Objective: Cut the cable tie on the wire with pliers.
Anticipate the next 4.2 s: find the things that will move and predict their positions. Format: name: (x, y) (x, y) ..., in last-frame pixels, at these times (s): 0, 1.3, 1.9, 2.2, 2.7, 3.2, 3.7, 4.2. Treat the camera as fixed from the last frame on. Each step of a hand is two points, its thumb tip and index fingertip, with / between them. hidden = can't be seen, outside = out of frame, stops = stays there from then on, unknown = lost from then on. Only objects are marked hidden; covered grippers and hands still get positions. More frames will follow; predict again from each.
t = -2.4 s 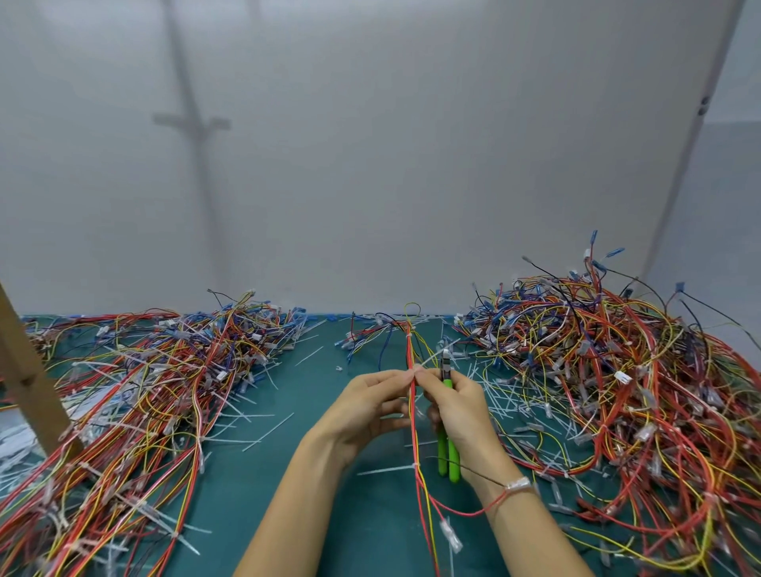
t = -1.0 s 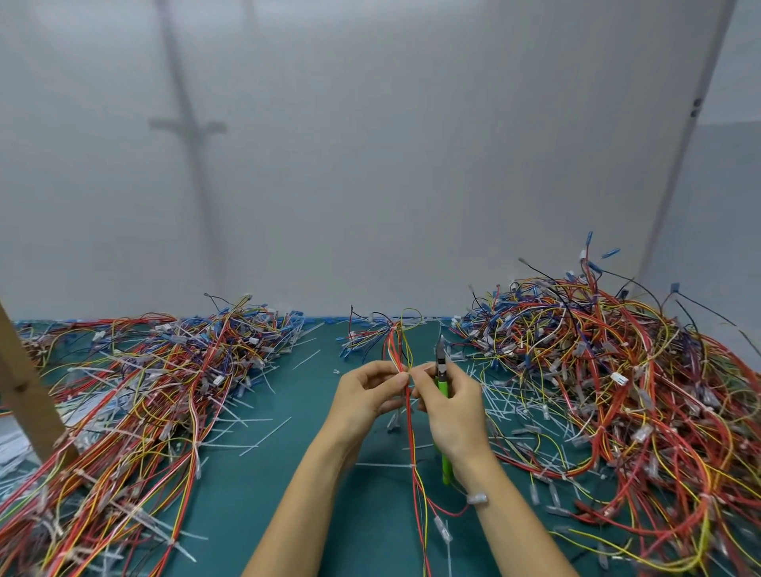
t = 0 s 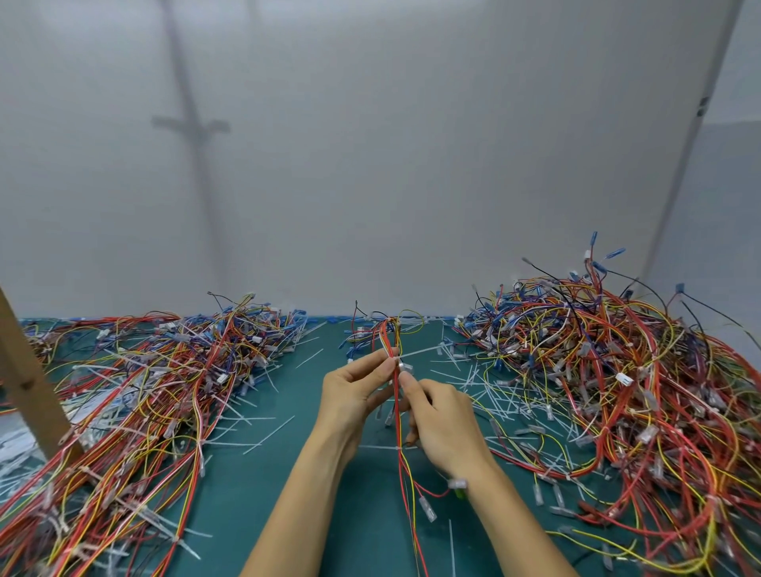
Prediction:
red, yellow and black wire harness: (394, 360) (393, 360) (398, 362) (397, 364) (398, 364) (397, 366) (395, 364) (375, 357)
left hand: (396, 364)/(398, 353) (392, 364)/(397, 358) (400, 367)/(402, 361) (398, 367)/(400, 361) (400, 367)/(400, 362) (398, 370)/(400, 366) (397, 370)/(399, 366) (372, 347)/(376, 347)
right hand: (403, 368)/(405, 412) (404, 368)/(403, 412) (409, 367)/(406, 411) (407, 367)/(406, 415) (408, 369)/(403, 411) (406, 372)/(410, 419) (405, 372)/(411, 420) (383, 410)/(393, 416)

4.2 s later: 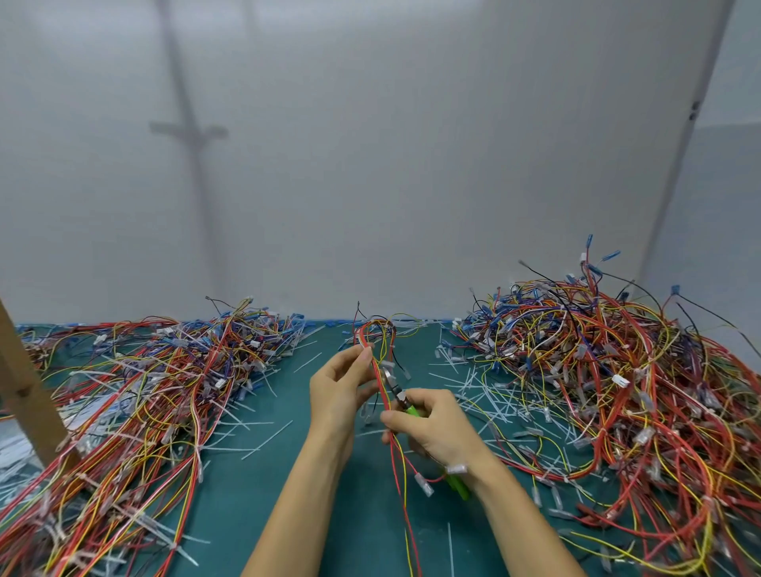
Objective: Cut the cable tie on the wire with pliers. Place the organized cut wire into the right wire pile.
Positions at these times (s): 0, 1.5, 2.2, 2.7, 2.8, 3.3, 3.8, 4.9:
green-handled cutting pliers: (421, 422) (445, 407) (422, 417) (423, 416) (423, 416) (460, 435) (463, 456) (461, 463)
red, yellow and black wire harness: (373, 360) (403, 343) (384, 340) (386, 341) (386, 342) (353, 331) (336, 325) (411, 410)
left hand: (370, 351)/(374, 350) (392, 370)/(396, 366) (390, 361)/(380, 362) (391, 367)/(380, 367) (391, 368)/(380, 368) (342, 358)/(349, 347) (320, 345)/(339, 328) (361, 402)/(380, 376)
right hand: (381, 414)/(391, 420) (412, 370)/(433, 401) (396, 374)/(413, 417) (399, 372)/(402, 416) (397, 372)/(395, 411) (416, 385)/(434, 407) (422, 400)/(440, 411) (404, 403)/(412, 385)

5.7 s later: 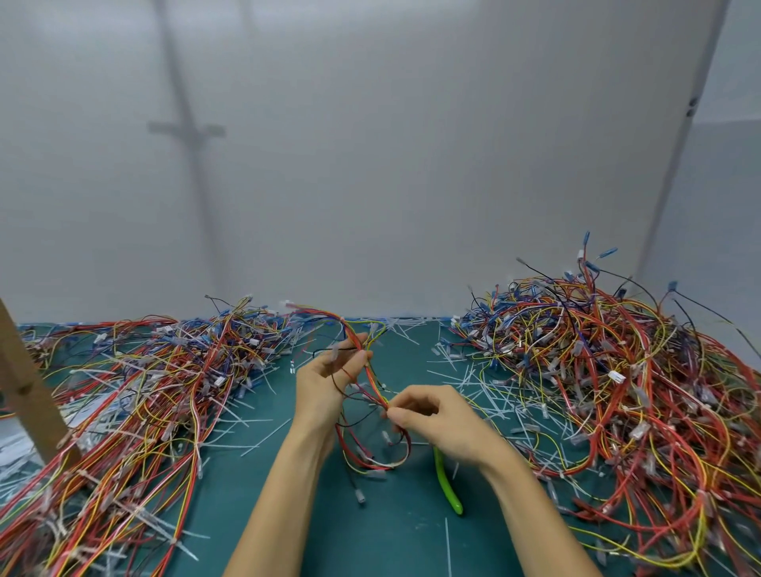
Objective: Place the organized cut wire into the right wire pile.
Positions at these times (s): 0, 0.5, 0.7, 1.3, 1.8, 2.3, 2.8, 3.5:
red, yellow and black wire harness: (380, 401) (373, 401) (365, 407) (368, 415) (392, 381) (430, 362) (421, 347) (348, 332)
left hand: (367, 358)/(366, 340) (376, 337)/(380, 323) (372, 329)/(386, 338) (383, 347)/(390, 362) (376, 356)/(392, 335) (423, 397)/(419, 398) (398, 375)/(401, 389) (349, 331)/(349, 315)
right hand: (387, 414)/(383, 415) (375, 403)/(369, 418) (365, 418)/(358, 428) (365, 427)/(359, 434) (392, 385)/(382, 382) (429, 367)/(421, 350) (434, 360)/(427, 345) (380, 395)/(371, 387)

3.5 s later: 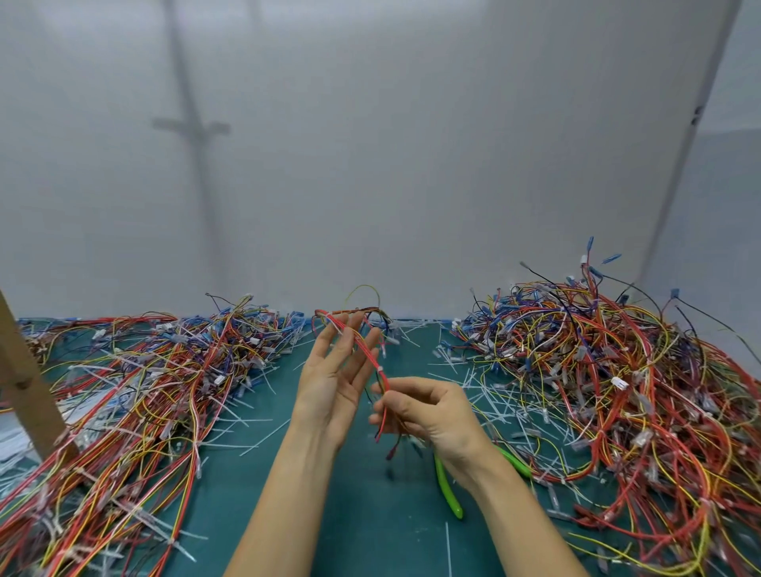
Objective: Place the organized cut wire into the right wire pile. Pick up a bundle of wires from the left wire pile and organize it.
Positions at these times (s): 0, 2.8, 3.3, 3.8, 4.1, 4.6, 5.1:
red, yellow and black wire harness: (351, 333) (545, 372) (539, 295) (615, 344) stops
red, yellow and black wire harness: hidden hidden hidden hidden (229, 392) (223, 397) (289, 350)
left hand: (352, 332)/(352, 316) (506, 404)/(501, 390) (544, 266)/(522, 257) (467, 273)/(486, 292) (311, 322)/(299, 320) (228, 330)/(220, 322) (317, 217)/(300, 207)

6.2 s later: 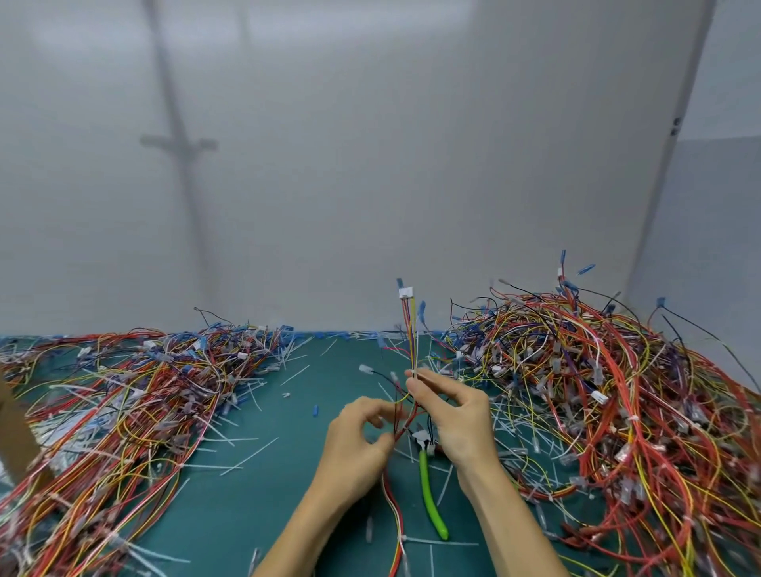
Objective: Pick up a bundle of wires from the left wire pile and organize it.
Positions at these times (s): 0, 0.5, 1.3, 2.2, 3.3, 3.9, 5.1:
red, yellow and black wire harness: (388, 458) (381, 458) (382, 455) (389, 454) (398, 396) (377, 368) (336, 410)
left hand: (396, 433)/(406, 413) (383, 391)/(385, 381) (367, 381)/(373, 376) (390, 421)/(387, 398) (397, 451)/(397, 454) (347, 378)/(355, 368) (346, 393)/(356, 379)
right hand: (405, 382)/(409, 371) (382, 388)/(378, 375) (372, 400)/(373, 368) (392, 391)/(397, 372) (399, 382)/(387, 381) (372, 402)/(361, 397) (387, 426)/(362, 409)

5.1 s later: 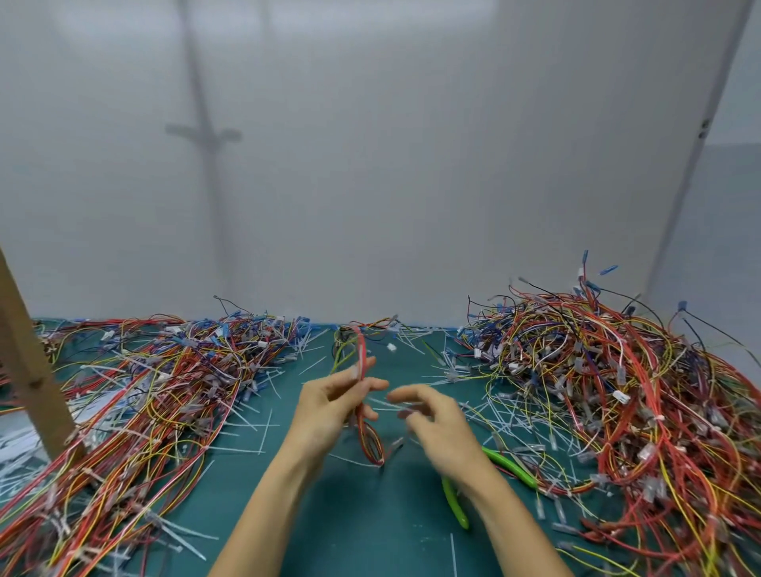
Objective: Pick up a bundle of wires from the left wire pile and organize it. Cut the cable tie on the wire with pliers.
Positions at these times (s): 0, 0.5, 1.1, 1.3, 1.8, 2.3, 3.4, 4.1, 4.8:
green-handled cutting pliers: (466, 472) (466, 472) (466, 472) (466, 472) (461, 467) (451, 463) (426, 411) (413, 414) (413, 421)
red, yellow and black wire harness: (361, 399) (437, 414) (377, 429) (381, 434) (338, 454) (352, 455) (369, 467) (376, 470) (378, 473)
left hand: (370, 383)/(380, 370) (416, 485)/(425, 480) (326, 346)/(350, 350) (348, 354)/(362, 354) (319, 349)/(323, 341) (338, 354)/(345, 343) (360, 364)/(359, 349) (370, 364)/(365, 348) (376, 369)/(373, 352)
right hand: (408, 417)/(385, 400) (432, 375)/(418, 380) (367, 429)/(358, 413) (372, 430)/(363, 421) (457, 424)/(458, 424) (452, 421)/(433, 408) (406, 398)/(402, 398) (391, 390)/(405, 416) (394, 388)/(397, 420)

